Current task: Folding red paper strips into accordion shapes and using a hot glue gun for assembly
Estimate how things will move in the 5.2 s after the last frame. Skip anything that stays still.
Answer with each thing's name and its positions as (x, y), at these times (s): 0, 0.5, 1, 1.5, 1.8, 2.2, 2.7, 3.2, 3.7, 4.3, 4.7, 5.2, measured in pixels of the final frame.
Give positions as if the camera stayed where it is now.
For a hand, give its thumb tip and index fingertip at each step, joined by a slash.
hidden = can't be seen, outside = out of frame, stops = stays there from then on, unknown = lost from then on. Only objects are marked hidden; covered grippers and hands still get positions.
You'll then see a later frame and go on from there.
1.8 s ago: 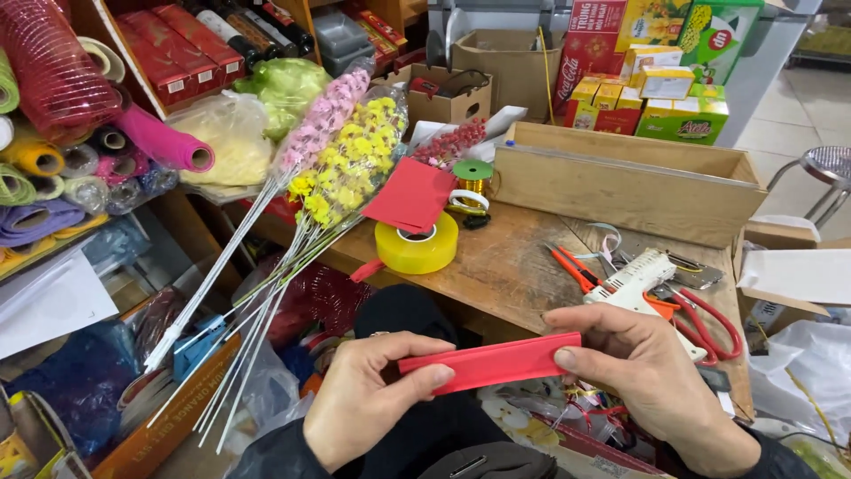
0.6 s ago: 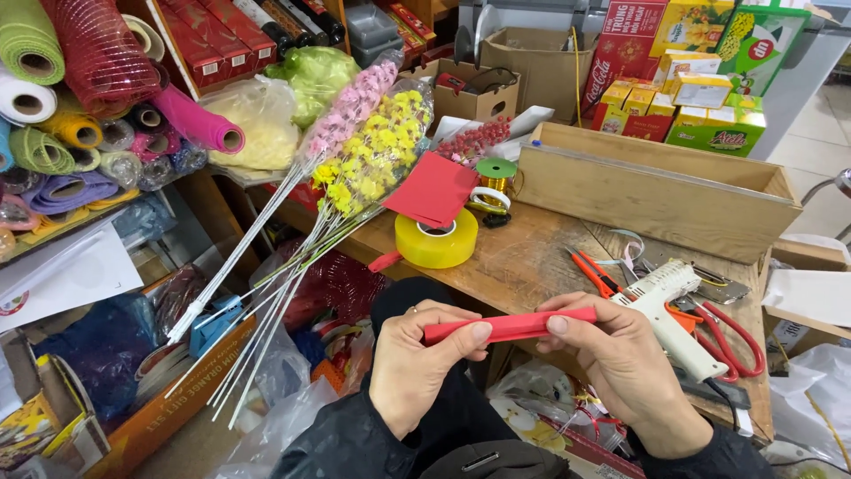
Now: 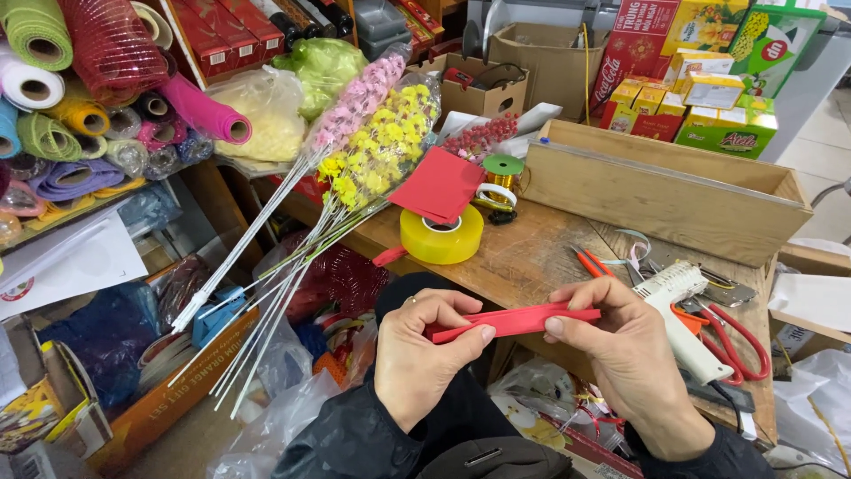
red accordion-folded paper strip: (516, 321) (512, 337) (532, 320) (544, 316) (538, 336) (529, 323) (474, 314) (501, 316) (502, 351) (493, 353) (496, 360) (495, 361)
left hand: (490, 332)/(466, 344) (525, 362)/(498, 336) (488, 355)/(477, 374) (536, 349)/(520, 300) (534, 362)/(529, 367) (491, 342)/(495, 353) (460, 337)/(463, 287) (478, 330)/(480, 316) (500, 354)/(498, 355) (493, 351)/(487, 348) (495, 358)/(490, 353) (495, 360)/(490, 355)
right hand: (551, 326)/(578, 318) (529, 344)/(536, 298) (573, 313)/(569, 266) (582, 308)/(578, 258) (565, 328)/(557, 282) (578, 305)/(564, 279) (535, 319)/(527, 318) (532, 329)/(526, 310) (505, 338)/(504, 349) (496, 354)/(491, 349) stops

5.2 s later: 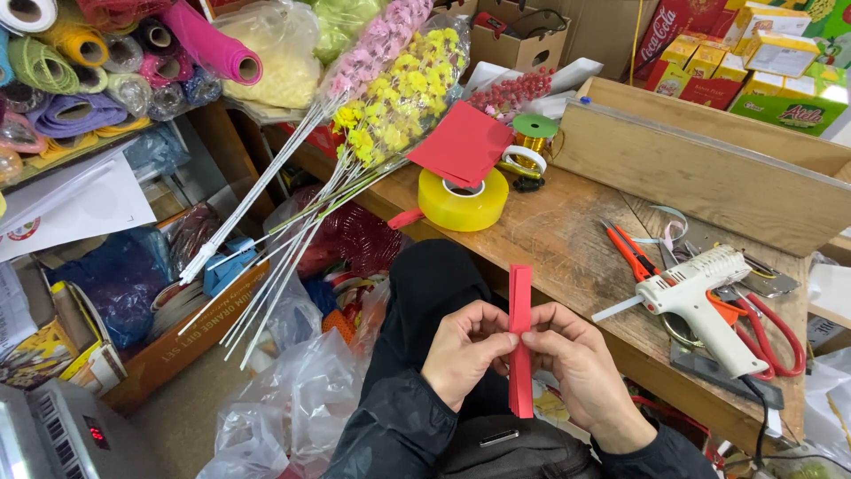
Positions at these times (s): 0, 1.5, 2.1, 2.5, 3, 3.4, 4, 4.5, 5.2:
red accordion-folded paper strip: (520, 339) (553, 317) (570, 309) (576, 313) (576, 316) (568, 319) (564, 325) (554, 337) (559, 320)
left hand: (520, 338)/(514, 332) (534, 352)/(528, 319) (545, 340)/(536, 301) (548, 338)/(545, 313) (549, 340)/(550, 319) (546, 342)/(541, 337) (541, 345)/(533, 343) (538, 350)/(532, 357) (533, 333)/(548, 325)
right hand: (524, 334)/(522, 328) (549, 342)/(564, 268) (581, 328)/(601, 266) (578, 325)/(612, 267) (579, 326)/(596, 275) (573, 327)/(587, 289) (564, 329)/(575, 298) (556, 335)/(567, 303) (619, 342)/(636, 275)

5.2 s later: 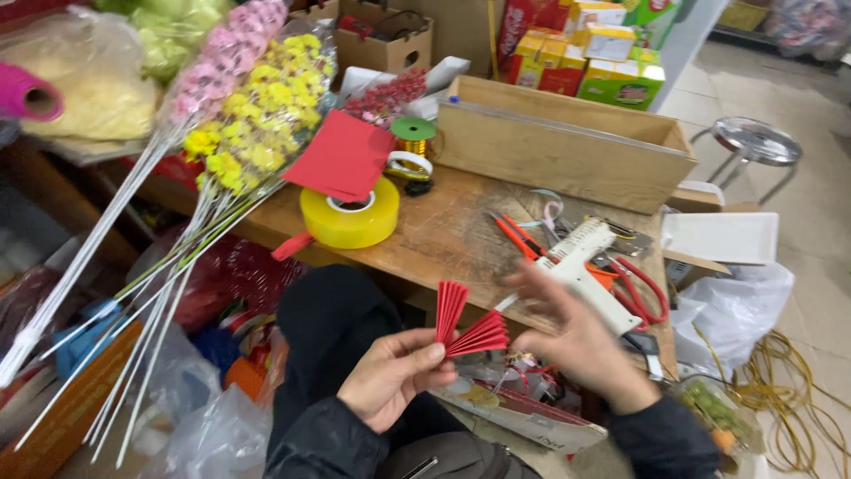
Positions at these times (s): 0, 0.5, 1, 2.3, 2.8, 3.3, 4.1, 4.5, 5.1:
red accordion-folded paper strip: (463, 330) (427, 295) (409, 292) (432, 298) (432, 301) (432, 303) (412, 299) (425, 309) (470, 324)
white hot glue gun: (578, 263) (572, 265) (638, 249) (550, 354) (557, 349) (568, 345) (560, 293) (547, 280) (534, 284)
left hand: (440, 350)/(454, 336) (422, 326)/(411, 296) (407, 318)/(393, 294) (429, 329)/(410, 305) (429, 329)/(412, 305) (431, 332)/(414, 306) (414, 322)/(396, 303) (411, 322)/(410, 307) (442, 353)/(461, 342)
right hand: (519, 340)/(524, 269) (568, 306)/(595, 279) (628, 303)/(627, 270) (536, 425)/(531, 392) (541, 425)/(540, 396) (554, 413)/(553, 408) (575, 344)/(588, 278) (528, 316)/(547, 265) (483, 344)/(456, 277)

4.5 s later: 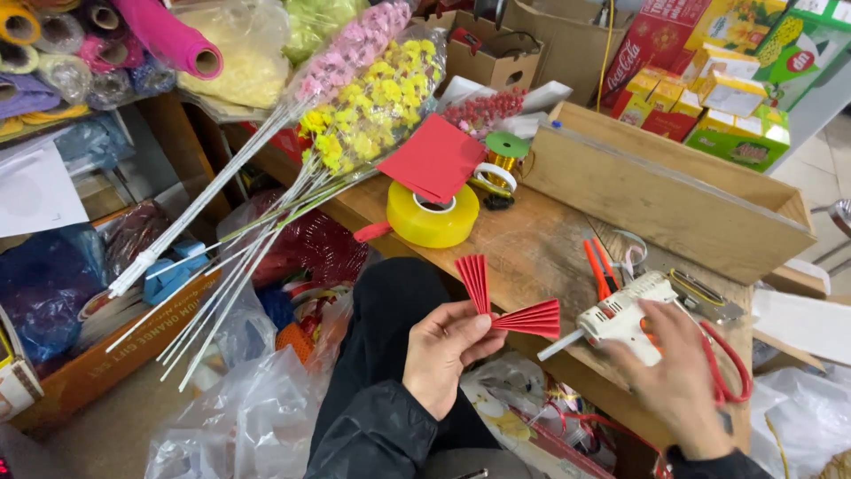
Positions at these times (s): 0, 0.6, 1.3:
red accordion-folded paper strip: (499, 311) (551, 336) (560, 339)
left hand: (483, 320)/(483, 305) (515, 357)/(534, 352) (529, 359)/(531, 331)
right hand: (599, 346)/(631, 300) (570, 357)/(543, 287) (617, 334)/(577, 295)

